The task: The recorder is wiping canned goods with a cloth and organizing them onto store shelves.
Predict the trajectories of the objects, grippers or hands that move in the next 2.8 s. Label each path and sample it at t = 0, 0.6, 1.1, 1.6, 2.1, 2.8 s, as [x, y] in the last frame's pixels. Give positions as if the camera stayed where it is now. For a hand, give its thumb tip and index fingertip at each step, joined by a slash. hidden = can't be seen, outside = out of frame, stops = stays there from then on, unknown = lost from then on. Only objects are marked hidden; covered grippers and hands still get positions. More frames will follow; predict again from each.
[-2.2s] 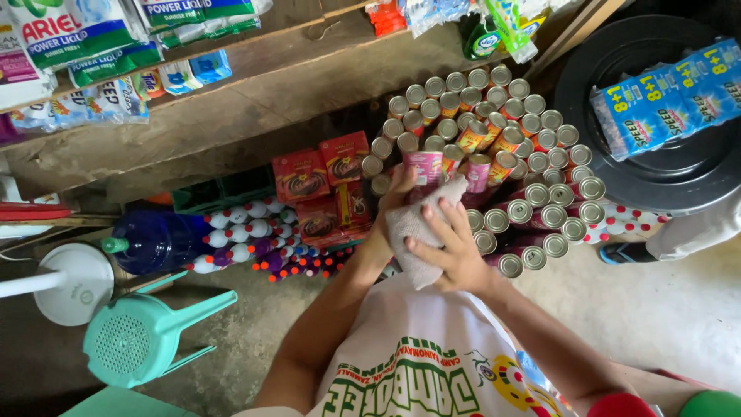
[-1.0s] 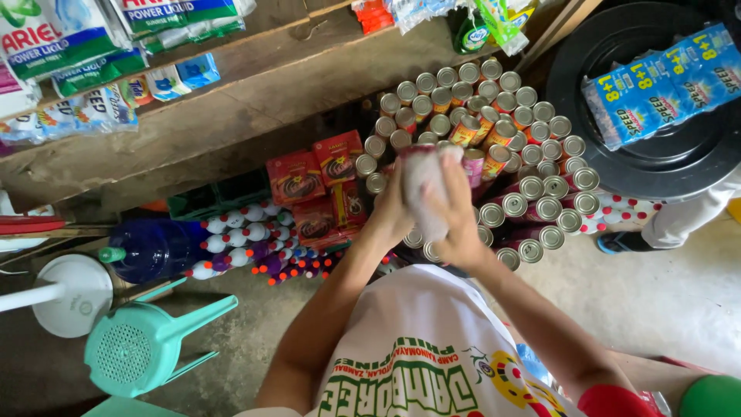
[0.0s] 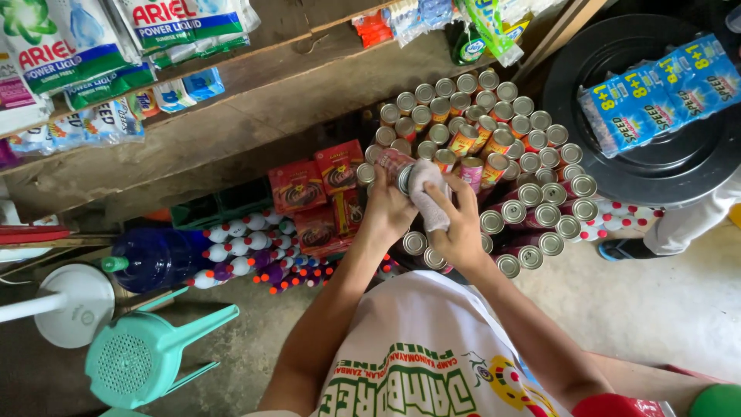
pale lilac cloth: [430, 193] [437, 226] [453, 167] [453, 184] [446, 197] [460, 179]
small pink-labeled can: [399, 169] [408, 162] [429, 183] [420, 180] [425, 172] [416, 171]
left hand: [375, 165]/[414, 161] [381, 160]/[420, 158] [442, 205]/[430, 164] [418, 201]/[416, 160] [422, 199]/[414, 154] [429, 197]/[425, 163]
right hand: [433, 223]/[425, 188] [448, 222]/[442, 198] [454, 178]/[448, 158] [459, 213]/[443, 179] [450, 218]/[432, 191] [461, 161]/[457, 147]

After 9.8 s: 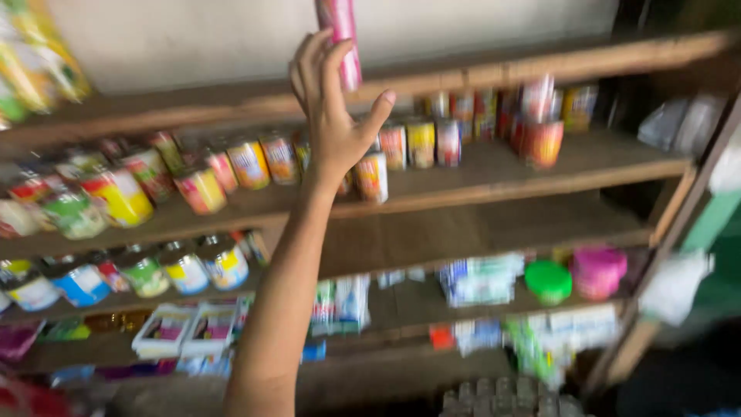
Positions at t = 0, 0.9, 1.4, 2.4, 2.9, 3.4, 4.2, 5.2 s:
small pink-labeled can: hidden outside outside outside [450, 415] outside outside outside
left hand: [395, 94]/[351, 44] outside outside outside [427, 412]/outside outside/[444, 414] outside outside/[454, 410]
right hand: outside/[523, 394] outside outside outside outside outside outside outside

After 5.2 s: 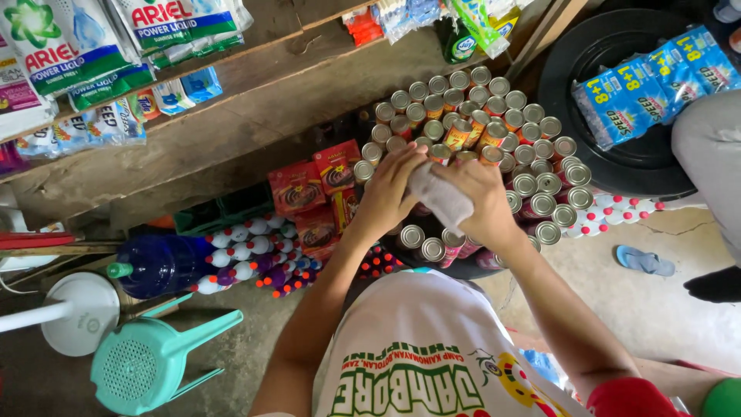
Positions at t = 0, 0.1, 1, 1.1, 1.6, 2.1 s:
pale lilac cloth: [441, 197] [450, 196] [423, 198] [432, 194] [435, 205] [428, 223]
small pink-labeled can: [417, 180] [420, 178] [396, 147] [387, 152] [391, 160] [414, 170]
left hand: [417, 192]/[423, 154] [415, 192]/[417, 153] [366, 151]/[398, 143] [363, 149]/[400, 139] [364, 154]/[400, 146] [383, 163]/[414, 156]
right hand: [435, 210]/[435, 175] [438, 200]/[438, 169] [418, 207]/[416, 178] [431, 198]/[430, 173] [426, 203]/[428, 175] [432, 219]/[429, 195]

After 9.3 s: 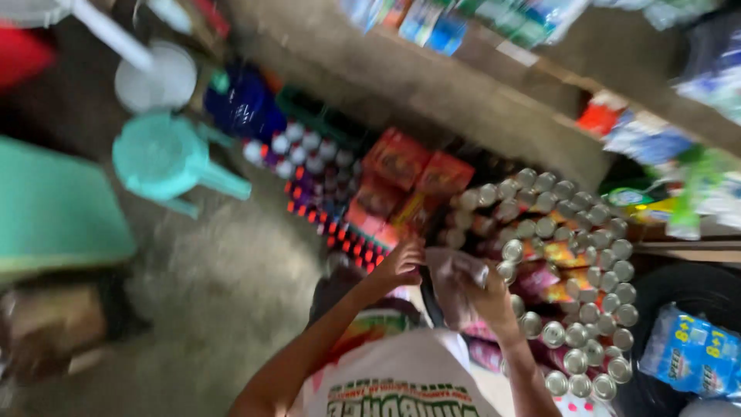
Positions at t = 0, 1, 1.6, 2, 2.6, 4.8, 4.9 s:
pale lilac cloth: [455, 285] [436, 36] outside outside outside hidden hidden
left hand: [424, 281]/[427, 246] [429, 43]/[432, 1] outside outside outside unknown
right hand: [461, 279]/[462, 265] [638, 212]/[629, 187] unknown

